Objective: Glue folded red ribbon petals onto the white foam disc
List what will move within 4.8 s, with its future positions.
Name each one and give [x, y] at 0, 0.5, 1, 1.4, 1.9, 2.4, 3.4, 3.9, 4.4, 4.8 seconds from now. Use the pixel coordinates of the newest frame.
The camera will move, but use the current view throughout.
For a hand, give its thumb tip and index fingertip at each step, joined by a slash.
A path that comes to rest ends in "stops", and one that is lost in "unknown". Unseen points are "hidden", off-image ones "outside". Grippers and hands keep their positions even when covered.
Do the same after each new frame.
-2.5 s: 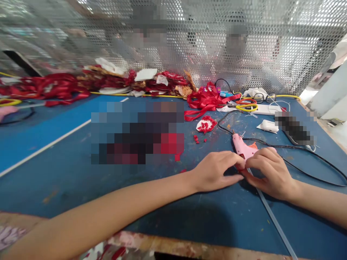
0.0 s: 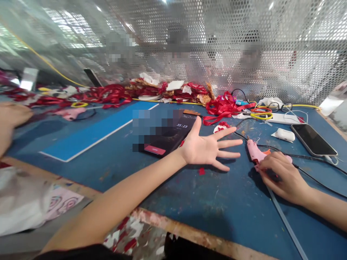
pink hot glue gun: [257, 155] [257, 155] [257, 155] [257, 155] [257, 155] [257, 155] [263, 158] [261, 152] [260, 145] [250, 148]
small red ribbon petal: hidden hidden hidden hidden hidden hidden [227, 163] [235, 152] [235, 149] [229, 142]
left hand: [207, 114]/[234, 130] [212, 127]/[249, 150] [219, 133]/[253, 160] [218, 131]/[253, 156] [214, 130]/[250, 142] [237, 189]/[246, 187] [227, 162]/[222, 166] [236, 150]/[236, 152] [236, 147]/[235, 150] [230, 143]/[226, 140]
right hand: [262, 170]/[259, 172] [255, 176]/[253, 161] [259, 185]/[259, 188] [262, 177]/[263, 184] [256, 185]/[258, 188] [268, 186]/[259, 185] [273, 162]/[268, 156] unknown

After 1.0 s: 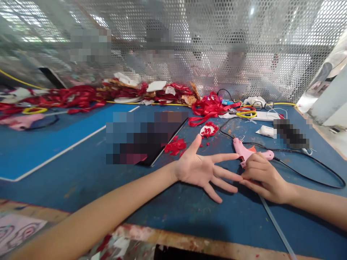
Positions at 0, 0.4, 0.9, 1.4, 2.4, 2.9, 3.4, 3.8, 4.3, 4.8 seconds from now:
pink hot glue gun: [245, 152] [245, 152] [245, 152] [245, 152] [247, 155] [246, 149] [244, 143] [234, 147] [233, 147] [235, 150]
small red ribbon petal: hidden hidden hidden hidden [211, 163] [219, 151] [220, 148] [213, 142] [214, 144] [216, 144]
left hand: [202, 134]/[237, 158] [201, 131]/[237, 154] [196, 131]/[234, 140] [221, 187]/[231, 185] [210, 162]/[206, 167] [220, 149]/[221, 151] [220, 146]/[220, 150] [214, 143]/[211, 140] stops
right hand: [243, 181]/[243, 184] [246, 174]/[247, 180] [240, 182]/[243, 184] [252, 181]/[244, 181] [257, 158]/[253, 152] unknown

